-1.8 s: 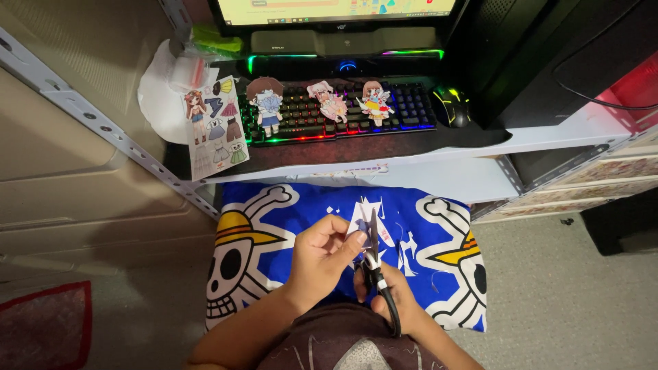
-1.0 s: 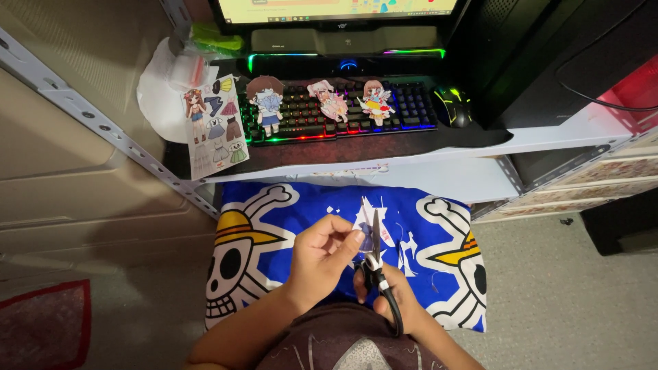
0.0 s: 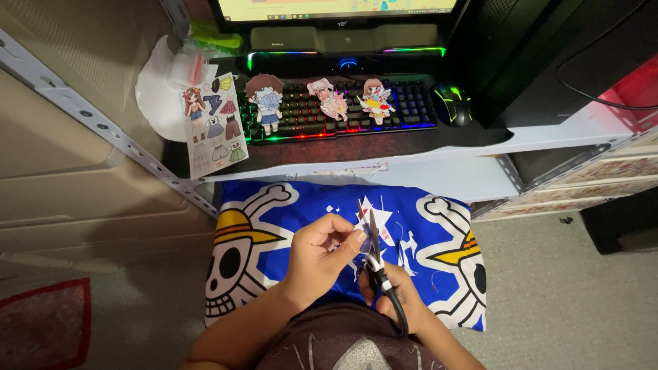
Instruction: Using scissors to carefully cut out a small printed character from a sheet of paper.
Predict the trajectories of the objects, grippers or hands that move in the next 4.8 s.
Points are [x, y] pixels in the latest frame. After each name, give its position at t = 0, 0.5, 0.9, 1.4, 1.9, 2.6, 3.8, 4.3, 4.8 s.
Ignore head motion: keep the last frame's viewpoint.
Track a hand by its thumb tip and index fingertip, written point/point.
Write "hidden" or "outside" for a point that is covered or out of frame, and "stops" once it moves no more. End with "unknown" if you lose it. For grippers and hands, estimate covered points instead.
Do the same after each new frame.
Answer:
small paper cutout with blue dress print: [363, 237] [363, 241] [369, 241] [369, 241] [368, 241] [370, 241] [369, 240] [368, 247] [375, 246]
right hand: [384, 305]/[368, 294] [384, 305]/[364, 292] [388, 306]/[357, 285] [392, 303]/[359, 288] [390, 301]/[359, 288] [394, 301]/[359, 293] [387, 298]/[359, 289] stops

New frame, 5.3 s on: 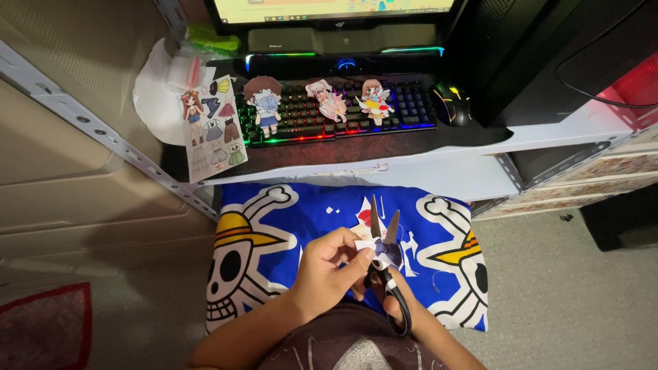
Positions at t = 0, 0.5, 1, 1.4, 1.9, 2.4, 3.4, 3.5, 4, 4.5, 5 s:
small paper cutout with blue dress print: [379, 250] [377, 249] [376, 249] [376, 249] [378, 251] [376, 254] [370, 250] [370, 250] [369, 251] stops
left hand: [372, 254]/[359, 262] [369, 250]/[354, 261] [368, 249]/[355, 261] [369, 248]/[356, 258] [367, 247]/[356, 258] [366, 245]/[361, 244] [368, 244]/[364, 226] [368, 244]/[363, 227] [369, 243]/[364, 219] [372, 248]/[370, 233] [370, 248]/[374, 233]

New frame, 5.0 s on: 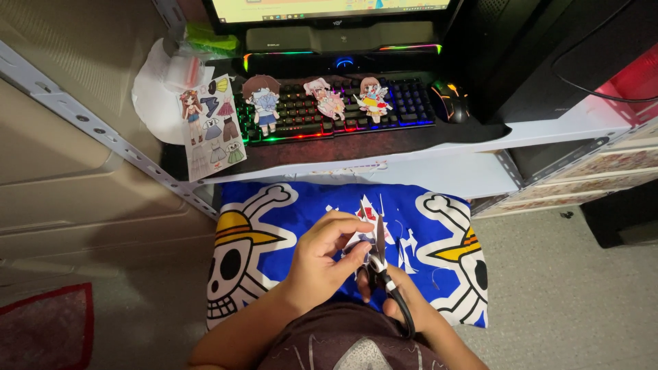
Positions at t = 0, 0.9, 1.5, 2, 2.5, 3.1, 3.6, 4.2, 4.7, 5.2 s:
small paper cutout with blue dress print: [362, 243] [362, 242] [362, 241] [363, 241] [365, 247] [369, 250] [372, 249] [369, 245] [369, 243] [355, 227]
left hand: [367, 244]/[370, 228] [368, 242]/[372, 226] [368, 242]/[370, 226] [369, 243]/[371, 226] [365, 238]/[370, 227] [366, 241]/[371, 234] [367, 243]/[368, 234] [367, 243]/[362, 225] [366, 241]/[362, 223] [354, 233]/[353, 208]
right hand: [391, 305]/[365, 292] [391, 305]/[364, 287] [390, 303]/[364, 287] [392, 301]/[368, 292] [388, 300]/[368, 293] [393, 304]/[361, 292] [390, 298]/[359, 286] [382, 296]/[359, 287] [379, 294]/[358, 285] [382, 291]/[360, 284]

